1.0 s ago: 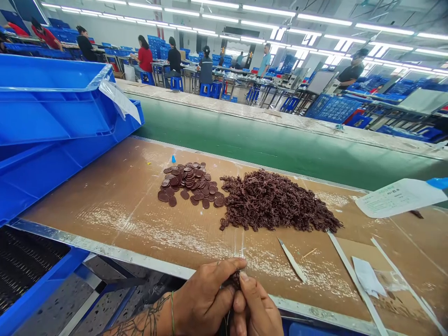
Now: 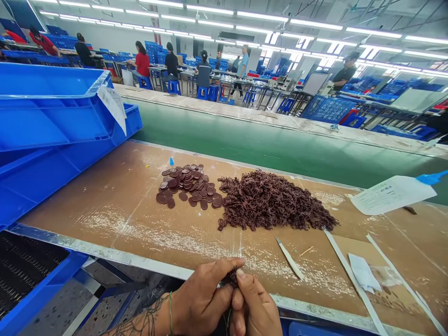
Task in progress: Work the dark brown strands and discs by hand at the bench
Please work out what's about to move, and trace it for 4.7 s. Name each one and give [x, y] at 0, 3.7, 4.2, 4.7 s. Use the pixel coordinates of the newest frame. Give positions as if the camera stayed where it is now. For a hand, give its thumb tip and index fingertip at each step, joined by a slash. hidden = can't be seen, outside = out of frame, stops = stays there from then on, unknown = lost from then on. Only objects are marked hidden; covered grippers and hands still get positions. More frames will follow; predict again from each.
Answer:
dark brown strand piece with disc: [232, 277] outside outside hidden
right hand: [238, 266]/[234, 299] outside outside unknown

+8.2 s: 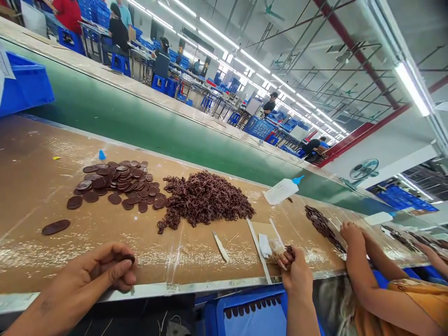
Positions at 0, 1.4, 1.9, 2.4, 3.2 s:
dark brown oval disc: hidden [129, 252] [130, 257] [164, 261] [163, 263]
dark brown strand piece: [288, 252] [286, 248] [273, 264] [238, 264] [167, 266]
right hand: [290, 240]/[293, 252] [284, 240]/[291, 251] [272, 256]/[274, 272] unknown

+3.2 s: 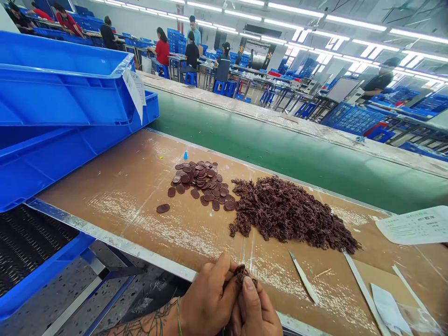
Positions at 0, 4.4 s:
left hand: [241, 276]/[240, 281] [227, 241]/[221, 231]
right hand: [247, 276]/[238, 280] outside

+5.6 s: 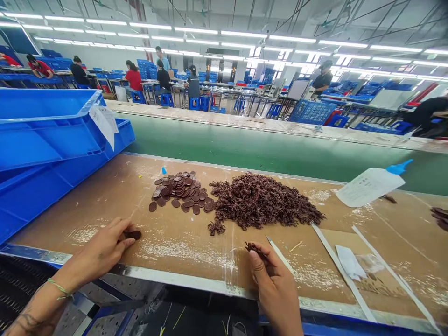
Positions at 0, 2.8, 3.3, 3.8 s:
dark brown oval disc: [133, 235] hidden hidden [216, 248]
dark brown strand piece: [252, 248] [394, 268] [403, 277] hidden
right hand: [250, 251]/[247, 246] [393, 257]/[392, 271] [404, 270]/[408, 286] unknown

